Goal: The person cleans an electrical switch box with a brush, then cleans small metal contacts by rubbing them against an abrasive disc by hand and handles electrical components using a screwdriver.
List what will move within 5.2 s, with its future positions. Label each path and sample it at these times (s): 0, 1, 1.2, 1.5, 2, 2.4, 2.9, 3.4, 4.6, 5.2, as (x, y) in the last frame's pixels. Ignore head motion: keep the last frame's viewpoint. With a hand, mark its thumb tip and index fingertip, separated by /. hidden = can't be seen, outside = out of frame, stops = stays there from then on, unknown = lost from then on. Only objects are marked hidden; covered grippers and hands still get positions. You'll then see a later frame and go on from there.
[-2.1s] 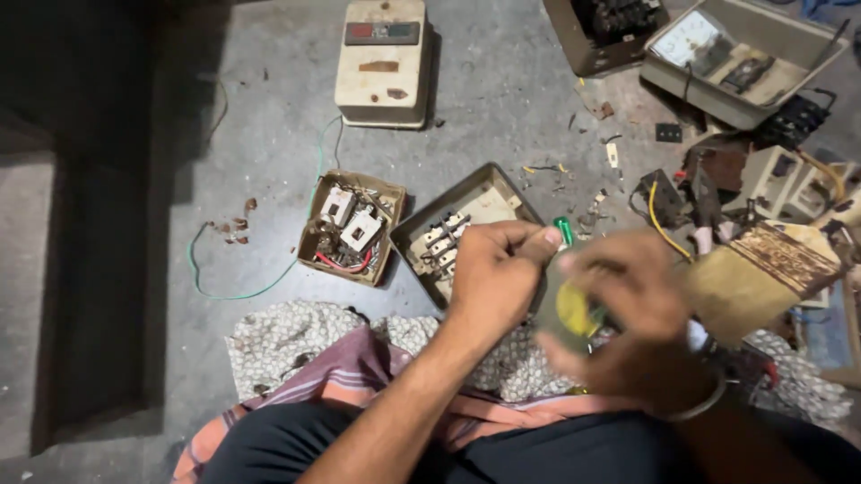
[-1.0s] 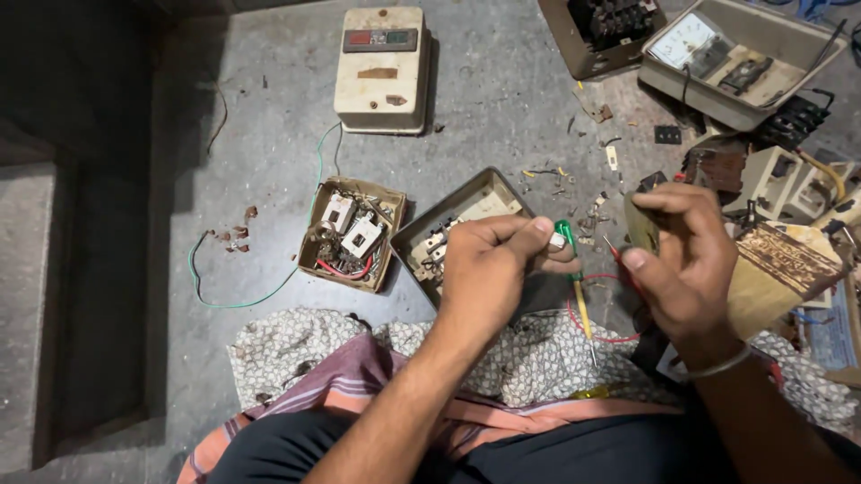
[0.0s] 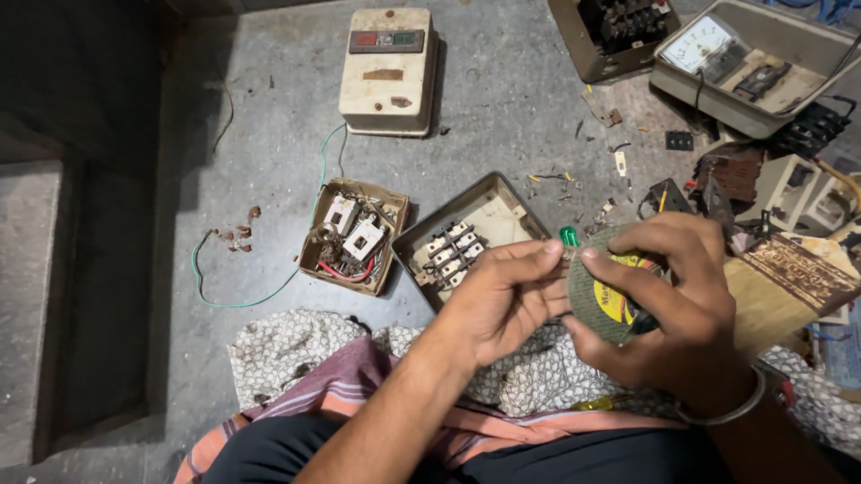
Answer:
green abrasive disc with yellow label: (624, 284) (607, 282) (616, 273) (610, 270) (606, 275) (606, 277) (621, 281) (616, 289) (618, 288) (631, 272)
left hand: (551, 242)/(578, 251) (543, 238)/(563, 247) (548, 239)/(564, 249) (549, 236)/(567, 245) (543, 242)/(563, 249) (548, 238)/(550, 261) (555, 250)/(566, 249) (555, 263)/(559, 269) (556, 263)/(559, 262) (556, 264)/(560, 261)
right hand: (581, 313)/(592, 257) (571, 313)/(582, 264) (570, 298)/(587, 250) (571, 294)/(592, 247) (567, 296)/(588, 252) (566, 302)/(583, 254) (579, 311)/(597, 268) (590, 341)/(582, 288) (582, 322)/(587, 279) (596, 305)/(608, 261)

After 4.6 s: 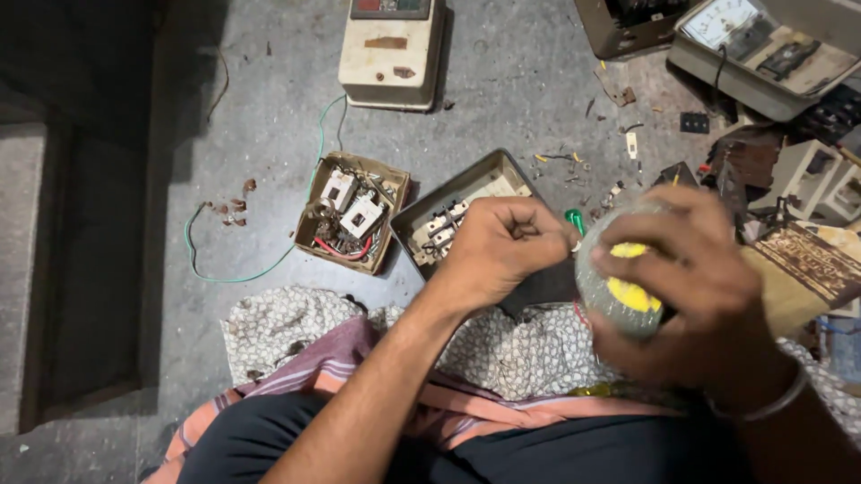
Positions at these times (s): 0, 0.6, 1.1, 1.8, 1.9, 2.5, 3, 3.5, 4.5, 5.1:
green abrasive disc with yellow label: (632, 272) (647, 255) (650, 260) (640, 264) (614, 284) (632, 275) (621, 289) (607, 292) (677, 241) (657, 327)
small metal contact: (579, 246) (584, 247) (584, 249) (579, 247) (578, 247) (577, 247) (578, 241) (579, 234) (602, 212) (601, 229)
left hand: (566, 245)/(569, 244) (566, 246)/(569, 243) (567, 245)/(568, 245) (563, 243)/(565, 242) (563, 241)/(565, 241) (567, 243)/(564, 246) (564, 242)/(570, 245) (565, 227)/(566, 241) (576, 221)/(583, 222) (584, 233)/(588, 237)
right hand: (592, 306)/(600, 261) (608, 289)/(624, 243) (610, 291)/(628, 247) (598, 294)/(617, 249) (591, 324)/(592, 280) (596, 310)/(604, 269) (590, 326)/(591, 284) (585, 330)/(582, 287) (715, 212)/(626, 196) (624, 235)/(605, 238)

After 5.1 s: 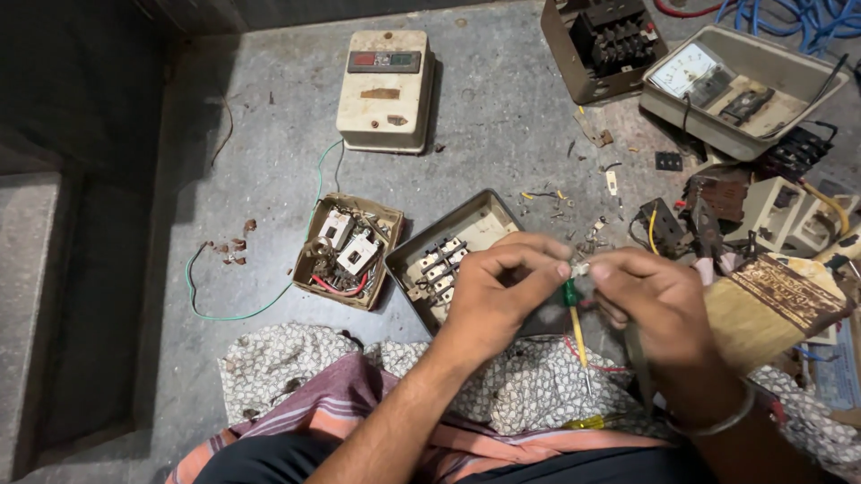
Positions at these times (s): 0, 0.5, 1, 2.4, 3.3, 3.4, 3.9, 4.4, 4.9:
green abrasive disc with yellow label: (639, 360) (636, 353) (602, 390) (572, 277) (577, 291) (580, 291) (593, 278) (601, 299) (602, 304)
small metal contact: (580, 268) (580, 264) (566, 265) (544, 250) (552, 250) (554, 249) (555, 255) (554, 271) (558, 275)
left hand: (563, 272)/(567, 276) (547, 258)/(558, 248) (556, 272)/(563, 266) (537, 260)/(546, 253) (541, 260)/(550, 250) (544, 261)/(551, 252) (546, 265)/(556, 258) (540, 268)/(554, 267) (546, 271)/(555, 270)
right hand: (603, 272)/(586, 275) (602, 267)/(593, 272) (575, 284)/(565, 285) (540, 314)/(568, 259) (555, 330)/(560, 272) (557, 329)/(562, 271) (565, 306)/(579, 248) (573, 339)/(576, 280) (572, 346)/(575, 289)

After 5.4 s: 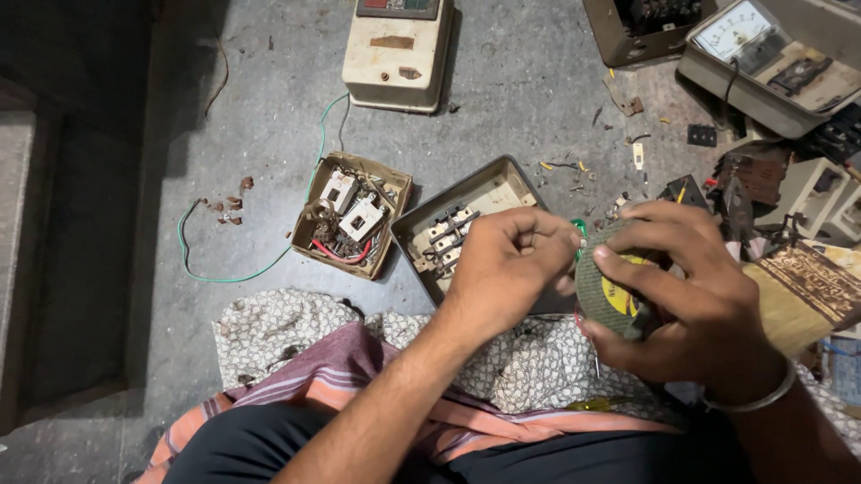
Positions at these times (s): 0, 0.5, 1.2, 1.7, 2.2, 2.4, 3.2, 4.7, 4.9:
green abrasive disc with yellow label: (627, 281) (613, 292) (627, 283) (642, 287) (636, 290) (638, 288) (642, 283) (654, 283) (645, 283)
small metal contact: (583, 243) (582, 241) (585, 245) (583, 238) (593, 251) (594, 254) (588, 265) (585, 275) (586, 277)
left hand: (573, 238)/(581, 242) (568, 236)/(576, 241) (571, 244)/(581, 247) (571, 235)/(578, 239) (578, 247)/(588, 250) (582, 253)/(590, 256) (583, 254)/(588, 251) (579, 258)/(587, 213) (584, 259)/(593, 213)
right hand: (592, 320)/(600, 260) (582, 334)/(588, 280) (589, 318)/(602, 268) (599, 315)/(623, 263) (599, 330)/(606, 275) (605, 331)/(611, 274) (594, 313)/(623, 265) (604, 319)/(633, 267) (602, 320)/(620, 267)

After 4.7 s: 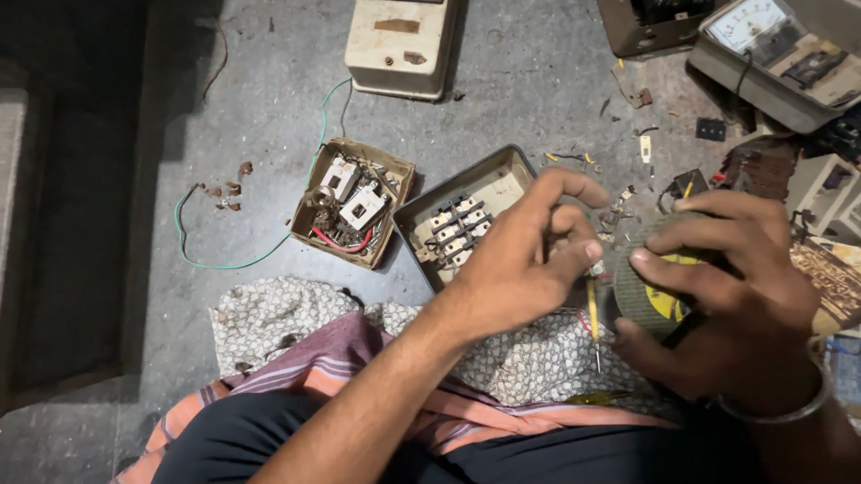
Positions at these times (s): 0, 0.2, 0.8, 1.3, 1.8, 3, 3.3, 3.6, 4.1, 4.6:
green abrasive disc with yellow label: (667, 278) (657, 278) (655, 276) (662, 279) (663, 281) (670, 249) (610, 302) (654, 329) (647, 328) (634, 249)
small metal contact: (596, 269) (597, 270) (595, 269) (600, 280) (602, 270) (604, 243) (602, 247) (604, 248) (609, 234) (587, 228)
left hand: (590, 251)/(600, 206) (595, 253)/(606, 206) (594, 252)/(600, 211) (597, 264)/(608, 218) (600, 255)/(605, 212) (591, 232)/(586, 193) (594, 236)/(605, 219) (596, 238)/(608, 218) (609, 250)/(610, 238) (582, 238)/(591, 233)
right hand: (614, 313)/(647, 261) (611, 315)/(632, 261) (616, 307)/(631, 262) (619, 307)/(633, 264) (619, 308)/(633, 261) (715, 233)/(652, 225) (745, 223)/(625, 248) (624, 269)/(609, 273) (624, 261)/(614, 257) (643, 253)/(640, 208)

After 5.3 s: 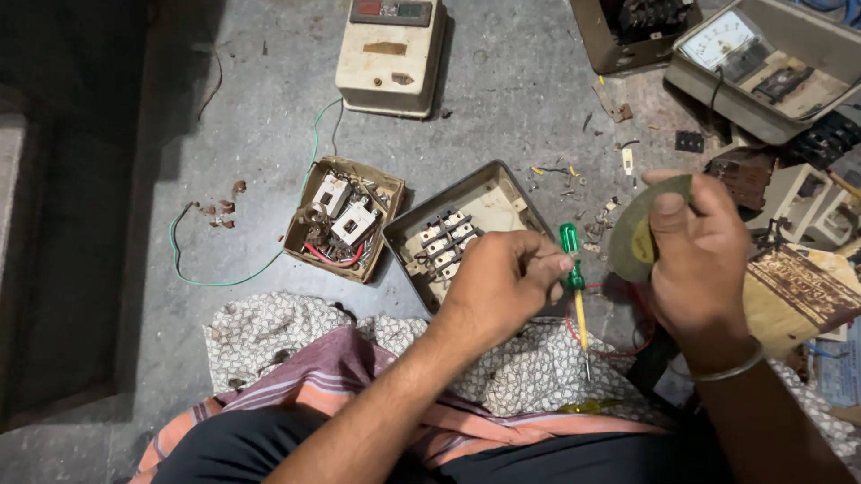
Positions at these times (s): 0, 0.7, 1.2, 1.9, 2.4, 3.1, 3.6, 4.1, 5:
green abrasive disc with yellow label: (654, 229) (630, 242) (633, 239) (638, 239) (629, 259) (651, 219) (643, 291) (616, 326) (629, 273)
small metal contact: hidden hidden hidden hidden hidden (589, 277) (581, 251) (589, 269) (574, 263)
left hand: (567, 264)/(558, 279) (575, 257)/(582, 272) (568, 258)/(579, 269) (582, 271)/(586, 291) (571, 262)/(569, 288) (579, 273)/(581, 296) (564, 257)/(565, 274) (572, 268)/(575, 284) (557, 248)/(572, 252)
right hand: (665, 197)/(652, 181) (614, 225)/(636, 181) (633, 224)/(653, 175) (628, 221)/(647, 161) (611, 249)/(625, 179) (653, 199)/(681, 144) (681, 250)/(645, 255) (608, 263)/(592, 271) (662, 229)/(628, 238)

